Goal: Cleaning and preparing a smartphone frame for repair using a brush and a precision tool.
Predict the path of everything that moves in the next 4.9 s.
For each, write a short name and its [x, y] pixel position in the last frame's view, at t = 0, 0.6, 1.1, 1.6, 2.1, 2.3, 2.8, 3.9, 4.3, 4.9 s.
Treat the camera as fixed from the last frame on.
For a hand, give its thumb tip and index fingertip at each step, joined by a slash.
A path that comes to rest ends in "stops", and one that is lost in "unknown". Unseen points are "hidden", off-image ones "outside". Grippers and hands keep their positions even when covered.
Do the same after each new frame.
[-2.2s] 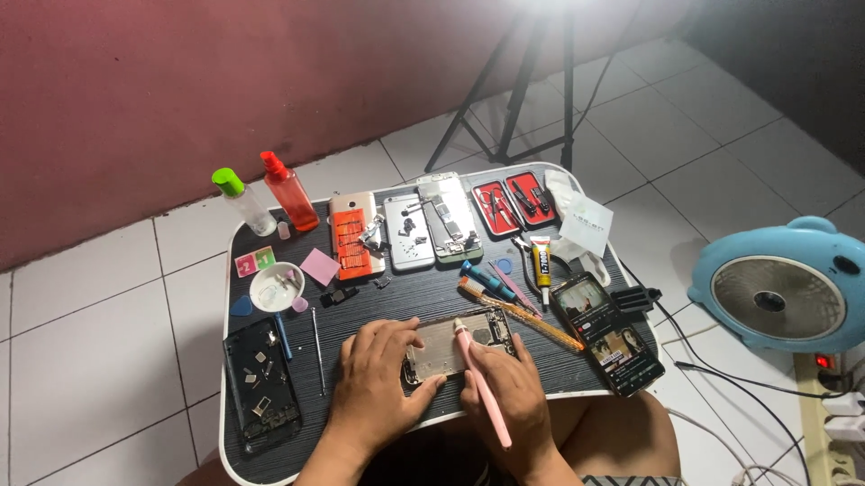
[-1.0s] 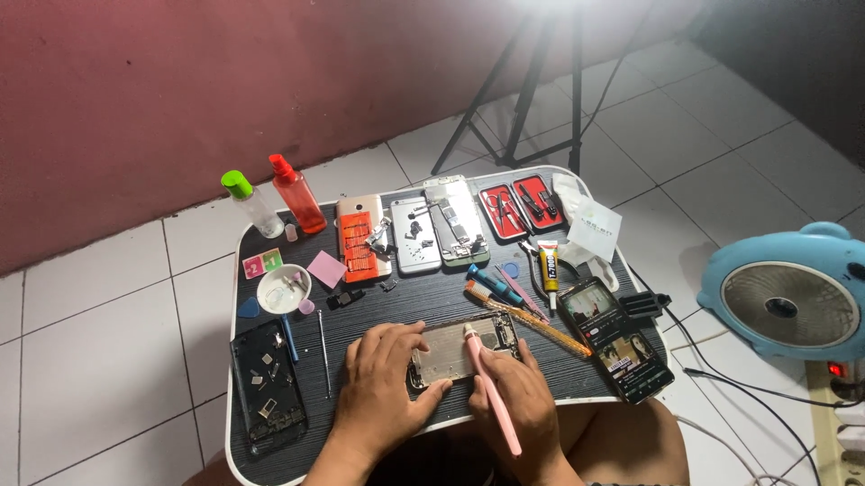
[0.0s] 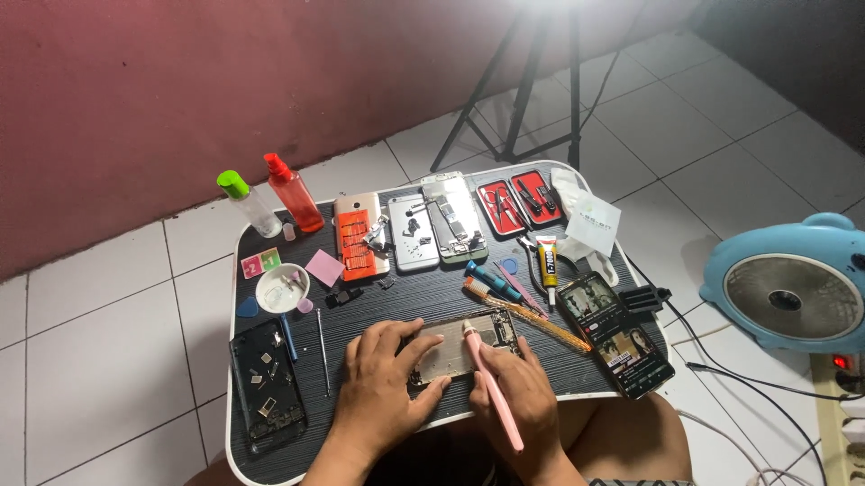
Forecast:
pink-handled brush: [492, 387] [494, 387] [492, 390] [503, 383] stops
right hand: [478, 379]/[486, 353] [477, 379]/[487, 352] [478, 380]/[487, 355] [479, 379]/[489, 352] [484, 374]/[490, 353] [488, 374]/[493, 351] [493, 370]/[493, 349] stops

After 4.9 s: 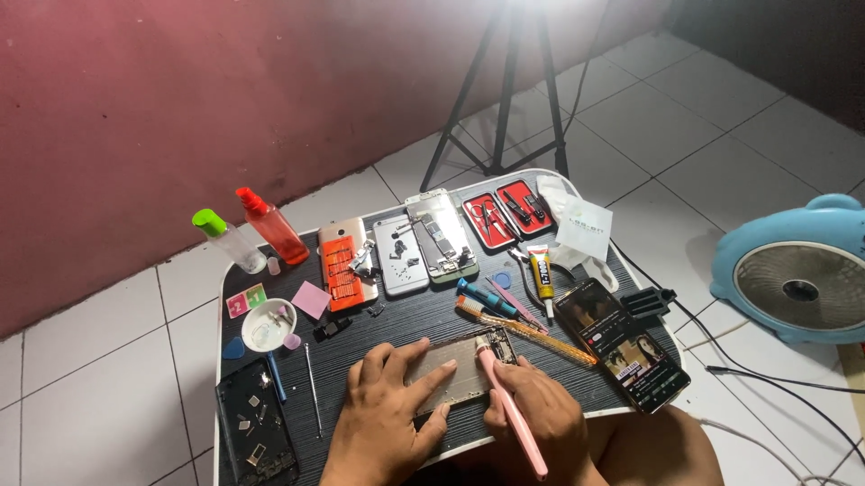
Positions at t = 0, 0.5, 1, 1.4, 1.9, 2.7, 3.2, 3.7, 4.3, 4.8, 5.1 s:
pink-handled brush: [511, 409] [512, 409] [513, 409] [486, 416] [480, 419] [481, 417] [493, 427] [518, 414] stops
left hand: [443, 407]/[450, 368] [442, 407]/[450, 368] [440, 410]/[446, 366] [441, 411]/[399, 344] [440, 409]/[400, 344] [440, 411]/[409, 347] [442, 414]/[411, 342] [440, 414]/[417, 338] [437, 413]/[418, 334] [437, 414]/[414, 334] [436, 414]/[411, 332]
right hand: [498, 393]/[502, 372] [501, 394]/[508, 367] [495, 392]/[505, 371] [474, 405]/[472, 385] [465, 411]/[469, 385] [463, 411]/[466, 383] [470, 428]/[469, 395] [498, 419]/[488, 385] stops

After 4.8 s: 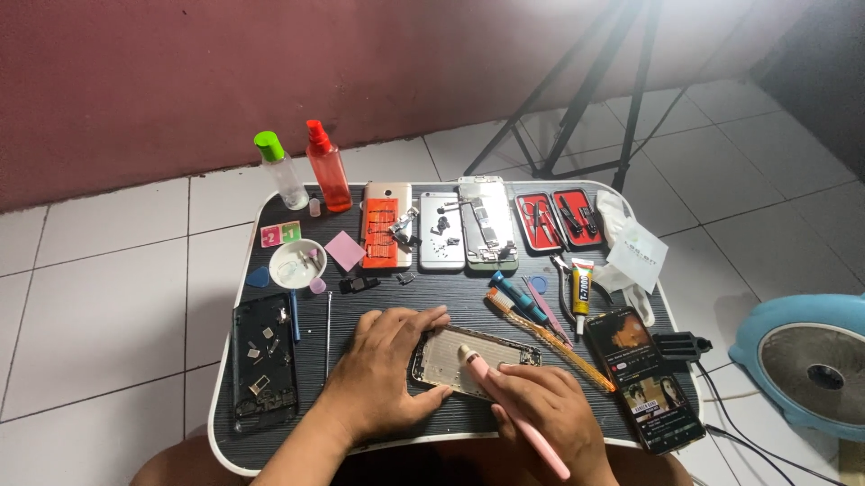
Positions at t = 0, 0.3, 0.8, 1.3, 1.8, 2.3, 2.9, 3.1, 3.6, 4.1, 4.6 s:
left hand: [443, 391]/[441, 307] [441, 391]/[438, 305] [441, 392]/[443, 314] [439, 392]/[441, 317] [439, 392]/[442, 315] [438, 391]/[441, 314] [454, 391]/[439, 328] stops

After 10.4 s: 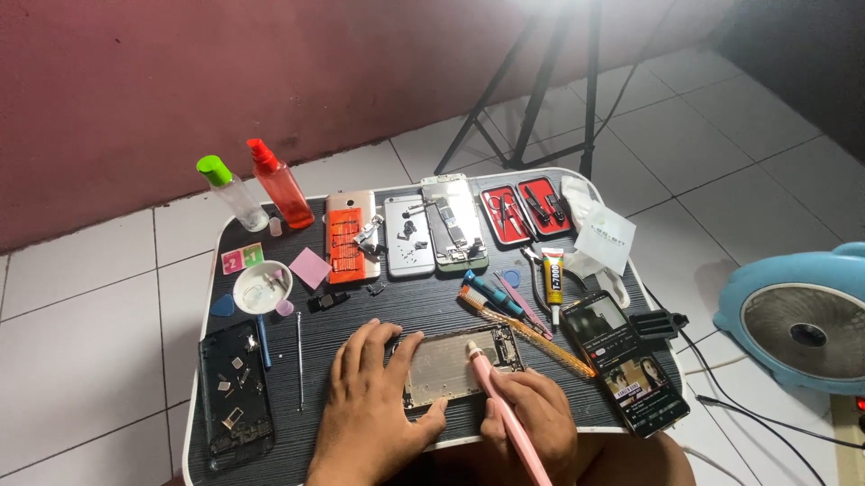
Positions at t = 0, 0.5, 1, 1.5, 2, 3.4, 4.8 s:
pink-handled brush: [507, 416] [507, 413] [500, 415] [491, 388] [483, 399] stops
open smartphone frame: [461, 366] [461, 367] [456, 368] [431, 363] stops
left hand: [439, 406]/[412, 339] [439, 407]/[413, 339] [444, 406]/[412, 329] [439, 396]/[401, 337] [435, 389]/[397, 335] stops
right hand: [491, 411]/[499, 382] [492, 407]/[501, 378] [487, 406]/[491, 386] [472, 392]/[469, 360] [467, 400]/[465, 367] stops

